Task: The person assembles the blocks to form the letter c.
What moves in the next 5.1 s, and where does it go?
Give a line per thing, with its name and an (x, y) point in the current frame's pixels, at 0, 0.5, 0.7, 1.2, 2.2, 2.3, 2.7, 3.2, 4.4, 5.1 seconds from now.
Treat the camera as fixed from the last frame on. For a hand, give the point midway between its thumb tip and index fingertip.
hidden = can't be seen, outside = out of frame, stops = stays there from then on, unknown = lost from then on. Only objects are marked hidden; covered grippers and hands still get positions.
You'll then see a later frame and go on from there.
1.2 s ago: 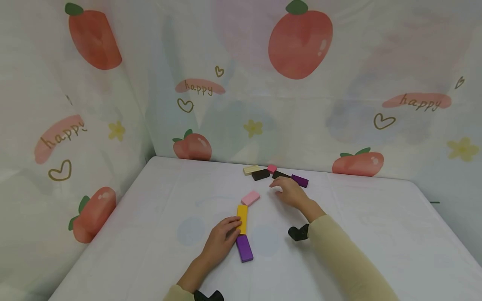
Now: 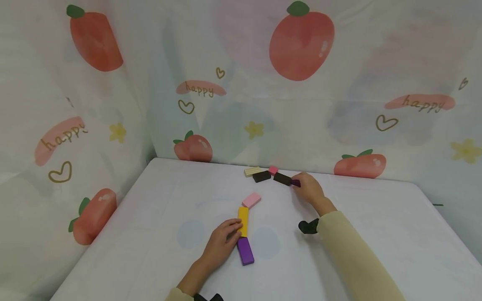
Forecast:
dark purple block: (297, 182) (297, 183) (298, 182) (296, 183) (293, 190) (293, 190) (291, 193) (290, 195) (284, 195) (280, 195)
left hand: (251, 228) (251, 228) (251, 228) (251, 228) (251, 228) (251, 228) (251, 228) (252, 228) (250, 227) (252, 208)
right hand: (301, 183) (305, 183) (305, 183) (306, 183) (304, 190) (303, 190) (301, 194) (299, 196) (294, 196) (289, 196)

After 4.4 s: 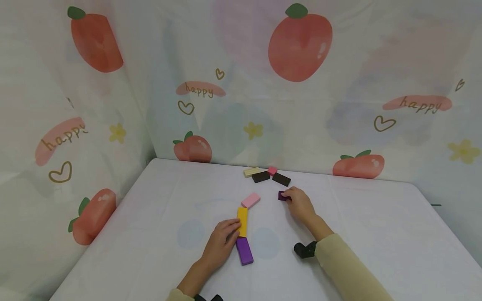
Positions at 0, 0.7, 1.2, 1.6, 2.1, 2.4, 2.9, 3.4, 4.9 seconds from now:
dark purple block: (283, 196) (279, 195) (277, 195) (278, 195) (276, 195) (276, 196) (273, 195) (269, 195) (265, 195)
left hand: (249, 227) (251, 208) (254, 204) stops
right hand: (293, 196) (288, 196) (286, 197) (287, 197) (285, 197) (284, 197) (282, 197) (278, 196) (274, 196)

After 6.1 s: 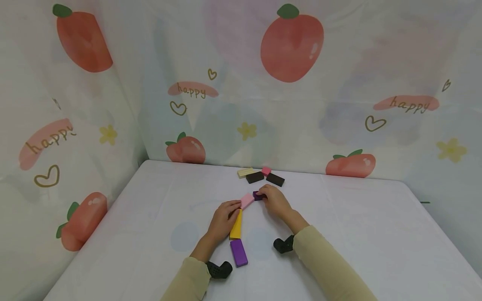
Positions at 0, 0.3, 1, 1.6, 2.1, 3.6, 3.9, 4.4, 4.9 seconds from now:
black block: (276, 179) (276, 179) (276, 179) (276, 179) (276, 179) (273, 178) (274, 179) (278, 184) (282, 191)
right hand: (268, 196) (268, 196) (268, 195) (269, 192) (277, 183) (283, 180) (284, 181) (289, 186) (292, 193)

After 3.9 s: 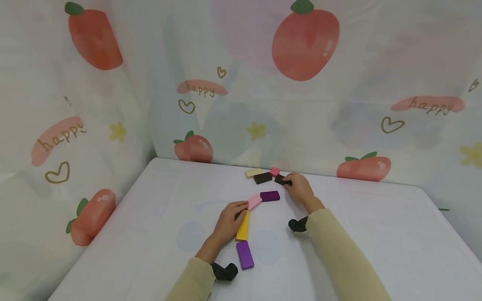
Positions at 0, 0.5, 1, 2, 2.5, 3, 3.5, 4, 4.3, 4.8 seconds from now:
black block: (282, 181) (287, 186) (291, 193) (294, 202) (295, 209) (293, 215) (287, 222) (279, 232) (276, 238) (274, 248)
left hand: (256, 207) (257, 208) (257, 208) (253, 209) (252, 220) (254, 228) (256, 233) stops
right hand: (293, 182) (298, 188) (301, 195) (306, 205) (305, 212) (303, 220) (297, 227) (290, 238) (288, 243) (286, 253)

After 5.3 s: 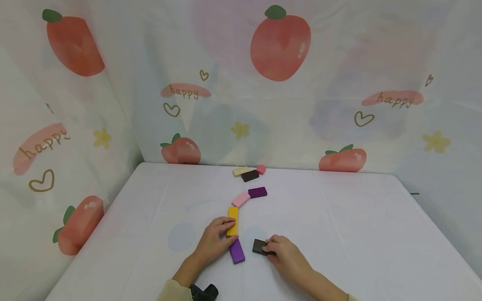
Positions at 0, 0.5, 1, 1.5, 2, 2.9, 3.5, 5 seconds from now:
black block: (261, 247) (259, 259) (255, 265) (254, 267) (253, 268) (251, 269) (251, 269) (254, 271)
right hand: (274, 253) (272, 265) (268, 272) (266, 274) (265, 276) (263, 277) (263, 277) (260, 220)

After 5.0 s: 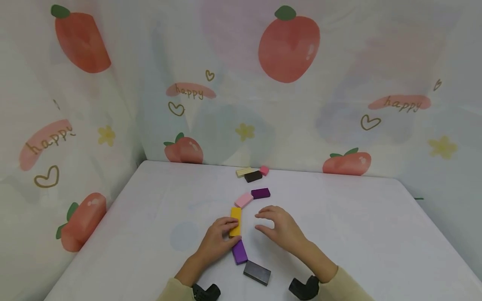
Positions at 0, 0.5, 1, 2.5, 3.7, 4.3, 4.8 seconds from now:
black block: (253, 176) (253, 176) (253, 176) (250, 178) (269, 185) (279, 192) (282, 197)
right hand: (264, 222) (269, 193) (266, 180) (261, 178) (280, 186) (290, 193) (293, 198)

